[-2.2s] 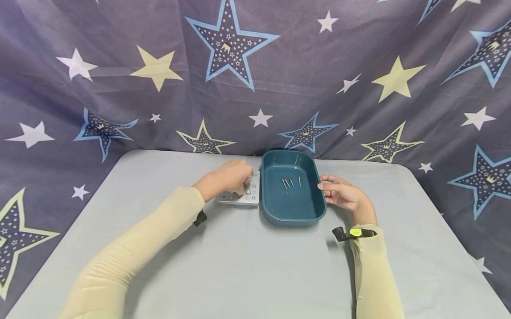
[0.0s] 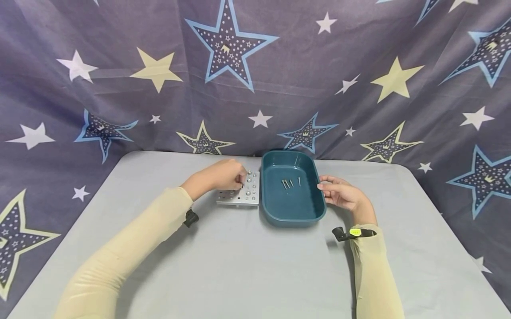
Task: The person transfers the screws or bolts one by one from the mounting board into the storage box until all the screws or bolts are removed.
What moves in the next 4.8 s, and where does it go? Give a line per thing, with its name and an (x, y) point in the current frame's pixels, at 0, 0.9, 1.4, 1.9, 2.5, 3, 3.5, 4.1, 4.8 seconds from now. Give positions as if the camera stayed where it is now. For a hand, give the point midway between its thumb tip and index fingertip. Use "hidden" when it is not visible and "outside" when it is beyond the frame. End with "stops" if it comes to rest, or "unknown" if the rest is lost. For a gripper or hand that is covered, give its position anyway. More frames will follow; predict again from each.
short dark bolt: (241, 184) (241, 173) hidden hidden hidden hidden (293, 180) (292, 184) (296, 189)
left hand: (234, 186) (234, 173) (242, 167) (254, 159) (275, 158) (283, 167) (286, 172) (286, 178) (290, 182)

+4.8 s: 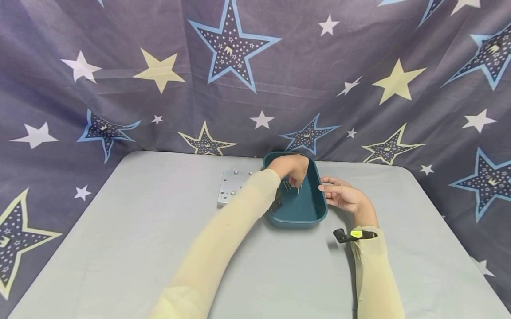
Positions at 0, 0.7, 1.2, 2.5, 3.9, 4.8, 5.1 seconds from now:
short dark bolt: (298, 190) (298, 189) (299, 190) (309, 208) stops
left hand: (291, 183) (290, 184) (288, 185) (287, 181) (257, 169) (248, 184) (248, 186)

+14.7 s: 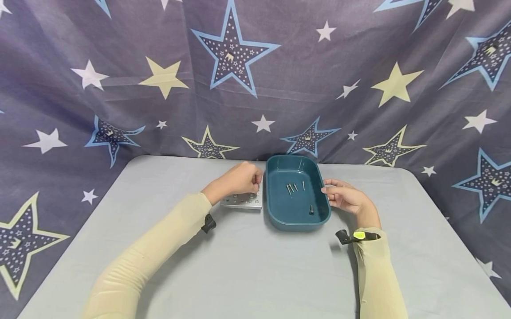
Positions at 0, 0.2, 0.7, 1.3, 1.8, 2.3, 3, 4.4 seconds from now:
long thin silver screw: hidden hidden (258, 191) (259, 191) (264, 186) (278, 178) (291, 177) (285, 190)
left hand: (249, 186) (250, 184) (251, 183) (252, 182) (257, 177) (272, 171) (285, 169) (276, 180)

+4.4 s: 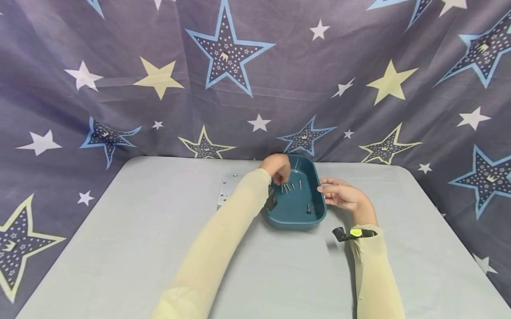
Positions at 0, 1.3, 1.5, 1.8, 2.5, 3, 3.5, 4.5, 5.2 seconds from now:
left hand: (273, 179) (271, 182) (271, 183) (271, 182) (271, 182) (276, 175) (273, 170) (249, 188) (246, 200)

